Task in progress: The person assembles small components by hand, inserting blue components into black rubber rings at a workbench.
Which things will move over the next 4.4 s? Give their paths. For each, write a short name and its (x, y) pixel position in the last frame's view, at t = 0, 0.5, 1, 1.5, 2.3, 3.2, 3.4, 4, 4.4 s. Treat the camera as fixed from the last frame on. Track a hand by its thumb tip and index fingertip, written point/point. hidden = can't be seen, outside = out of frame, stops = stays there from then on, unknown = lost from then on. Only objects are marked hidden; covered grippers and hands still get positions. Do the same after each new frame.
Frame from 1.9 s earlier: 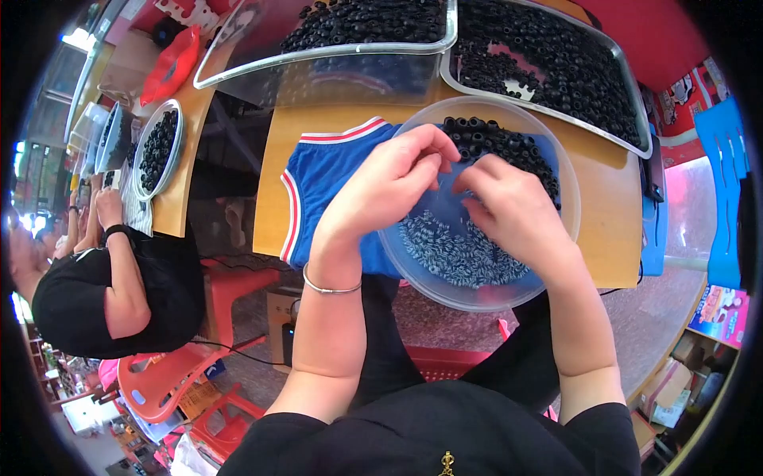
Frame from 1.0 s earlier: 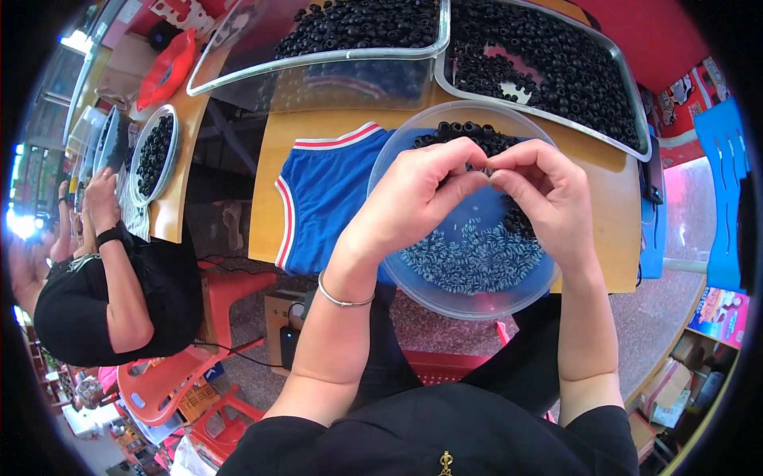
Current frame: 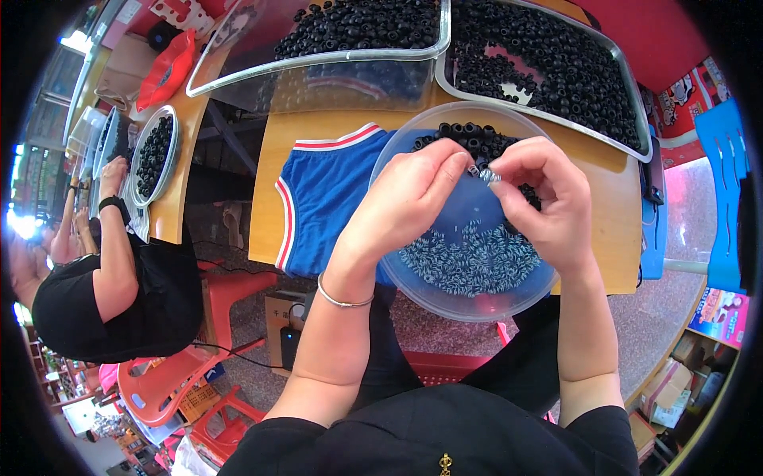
small blue metal spring: (489, 176) (492, 171) (493, 171) hidden hidden (479, 195) (510, 165) (495, 169) (486, 173)
left hand: (470, 161)/(467, 176) (486, 175)/(478, 172) (475, 161)/(455, 184) (485, 168)/(467, 190) (489, 176)/(487, 173) (478, 170)/(455, 207) (469, 165)/(459, 194) (456, 152)/(469, 138) (462, 167)/(474, 141)
right hand: (499, 182)/(501, 162) (502, 176)/(504, 151) (500, 176)/(503, 157) (494, 179)/(498, 166) (503, 180)/(497, 165) (494, 208)/(491, 204) (516, 177)/(521, 169) (507, 173)/(510, 162) (502, 178)/(503, 167)

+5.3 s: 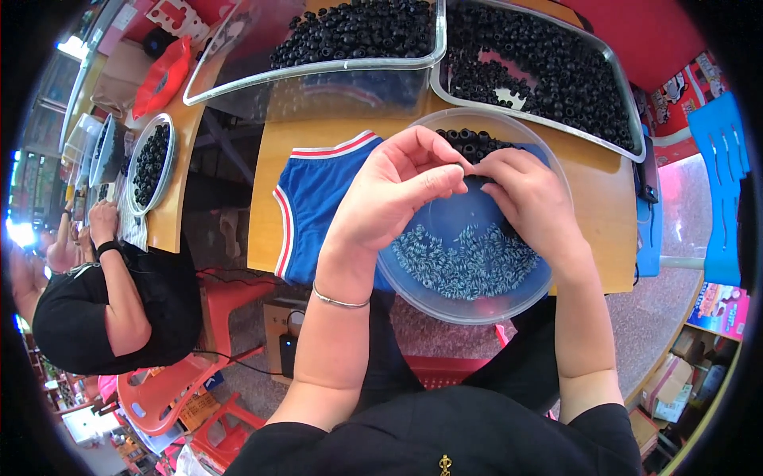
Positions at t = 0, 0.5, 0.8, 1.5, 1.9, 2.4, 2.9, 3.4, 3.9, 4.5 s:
black rubber ring: hidden hidden (458, 168) (472, 180) (474, 188) (472, 204) (468, 181) (471, 182) (471, 207) (460, 180)
left hand: (453, 164)/(454, 151) (451, 162)/(455, 151) (451, 156)/(464, 147) (467, 180)/(468, 163) (466, 182)/(473, 167) (468, 194)/(469, 148) (459, 170)/(459, 160) (460, 172)/(457, 162) (470, 191)/(466, 168) (454, 164)/(461, 145)
right hand: (495, 187)/(488, 167) (508, 204)/(509, 193) (502, 194)/(497, 183) (486, 196)/(498, 188) (482, 206)/(493, 189) (471, 228)/(469, 183) (478, 199)/(490, 178) (477, 198)/(493, 181) (467, 228)/(468, 188) (481, 197)/(482, 169)

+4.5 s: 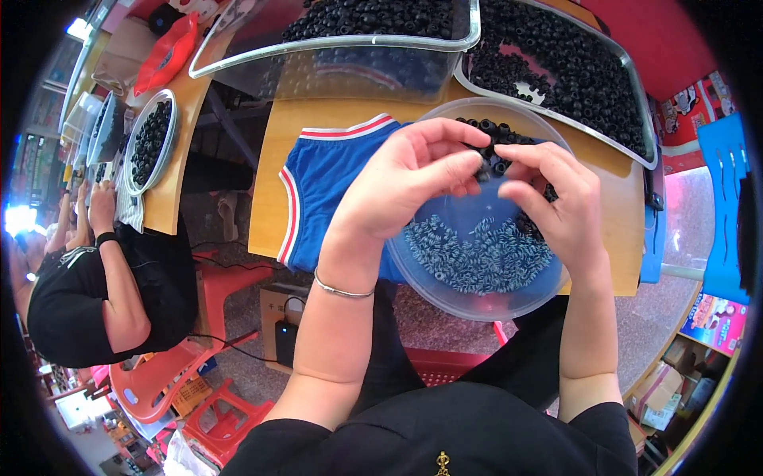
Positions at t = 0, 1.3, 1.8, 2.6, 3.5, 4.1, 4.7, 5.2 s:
black rubber ring: hidden hidden hidden (479, 144) (502, 173) (469, 136) (482, 146) (499, 163)
small blue metal spring: hidden hidden hidden hidden (510, 173) (473, 136) (486, 146) (502, 165)
left hand: (480, 153)/(485, 134) (479, 152)/(481, 147) (465, 126)/(480, 127) (463, 132)/(480, 119) (498, 165)/(515, 153) (455, 125)/(474, 112) (470, 140)/(484, 120) (488, 160)/(497, 140)
right hand: (504, 189)/(506, 161) (513, 189)/(508, 173) (498, 182)/(504, 158) (504, 194)/(505, 184) (508, 183)/(523, 172) (516, 171)/(508, 144) (517, 188)/(514, 177) (519, 177)/(530, 161)

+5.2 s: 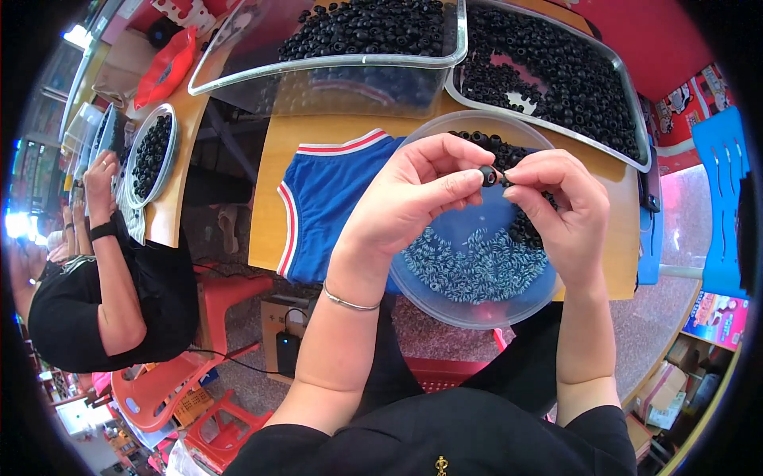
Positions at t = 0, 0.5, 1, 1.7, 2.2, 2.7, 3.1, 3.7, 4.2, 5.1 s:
black rubber ring: (488, 176) (488, 185) (490, 188) (487, 214) (493, 211) (445, 150) hidden hidden hidden hidden
black rubber ring: hidden hidden hidden hidden hidden hidden hidden (495, 186) (475, 204) (473, 183)
left hand: (476, 173)/(486, 153) (479, 183)/(487, 161) (483, 180)/(494, 168) (484, 205)/(492, 157) (492, 203)/(498, 162) (433, 134)/(459, 131) (426, 127)/(451, 138) (487, 170)/(484, 164) (487, 179)/(486, 176) (470, 182)/(467, 168)
right hand: (508, 189)/(517, 172) (499, 198)/(512, 184) (492, 206)/(508, 186) (479, 232)/(492, 202) (485, 229)/(497, 199) (519, 177)/(513, 160) (508, 193)/(498, 170) (495, 198)/(503, 173) (499, 194)/(498, 176) (500, 222)/(503, 212)

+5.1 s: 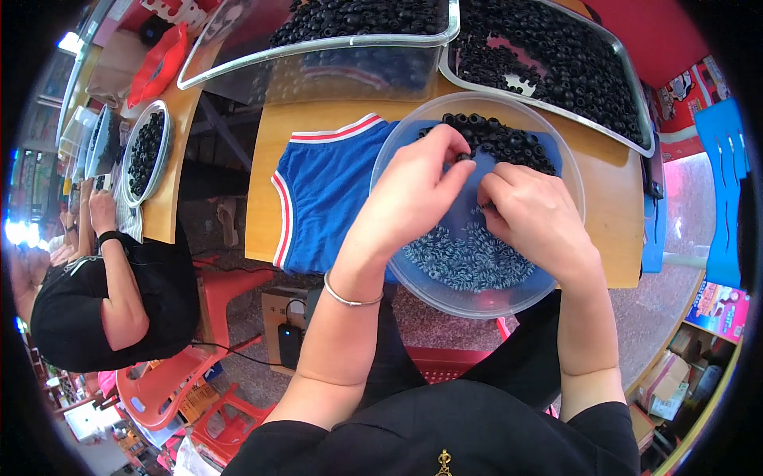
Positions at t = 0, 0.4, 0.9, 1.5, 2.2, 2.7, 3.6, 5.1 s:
black rubber ring: (472, 167) (470, 157) (482, 162) (480, 152) (486, 159) (489, 164) (470, 137) (483, 159)
small blue metal spring: hidden hidden (490, 166) (499, 162) (495, 165) (493, 166) (473, 137) (486, 161)
left hand: (469, 167)/(465, 152) (473, 144)/(485, 139) (476, 147)/(484, 141) (472, 151)/(478, 132) (477, 156)/(488, 135) (482, 155)/(499, 151) (462, 129)/(476, 115) (475, 153)/(483, 138)
right hand: (501, 208)/(504, 197) (505, 192)/(504, 177) (502, 176)/(507, 161) (511, 166)/(515, 155) (506, 171)/(512, 161) (513, 169)/(522, 153) (516, 170)/(513, 163) (512, 175)/(511, 153)

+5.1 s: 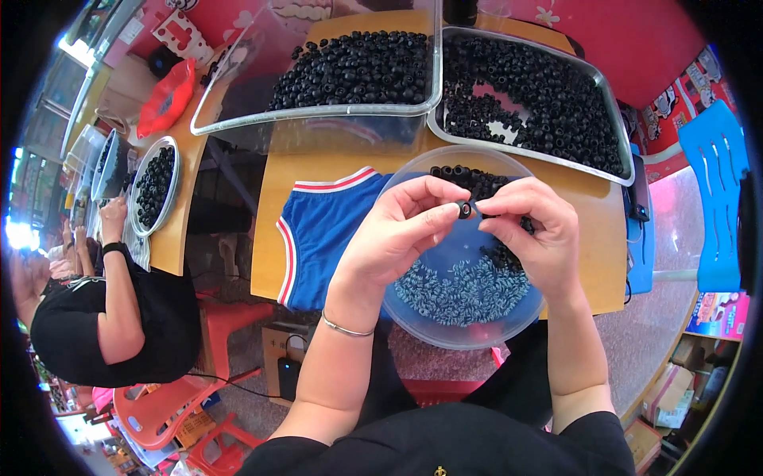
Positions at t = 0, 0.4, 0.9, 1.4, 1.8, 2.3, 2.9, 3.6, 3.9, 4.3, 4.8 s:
black rubber ring: (464, 209) (468, 215) (470, 225) (469, 236) (414, 192) hidden hidden hidden hidden hidden hidden
small black plug: hidden (478, 220) (473, 234) hidden hidden hidden hidden hidden hidden hidden hidden
black rubber ring: hidden hidden hidden hidden hidden hidden (448, 213) (467, 223) (463, 215) (471, 210) (471, 213)
small blue metal spring: hidden hidden hidden hidden hidden (467, 243) hidden hidden (475, 219) (476, 214) (482, 215)
left hand: (456, 205)/(464, 190) (461, 210)/(472, 196) (466, 217)/(475, 204) (470, 226)/(470, 182) (408, 169)/(433, 169) (436, 184)/(449, 192) (454, 221)/(450, 202) (482, 241)/(470, 215) (485, 234)/(470, 212) (475, 224)/(479, 201) (475, 224)/(480, 203)
right hand: (490, 222)/(487, 204) (481, 226)/(489, 213) (473, 242)/(480, 219) (470, 248)/(476, 225) (478, 258)/(470, 251) (479, 248)/(477, 238) (490, 226)/(490, 215) (483, 224)/(488, 212) (488, 219)/(492, 208) (488, 215)/(489, 202) (491, 215)/(491, 201)

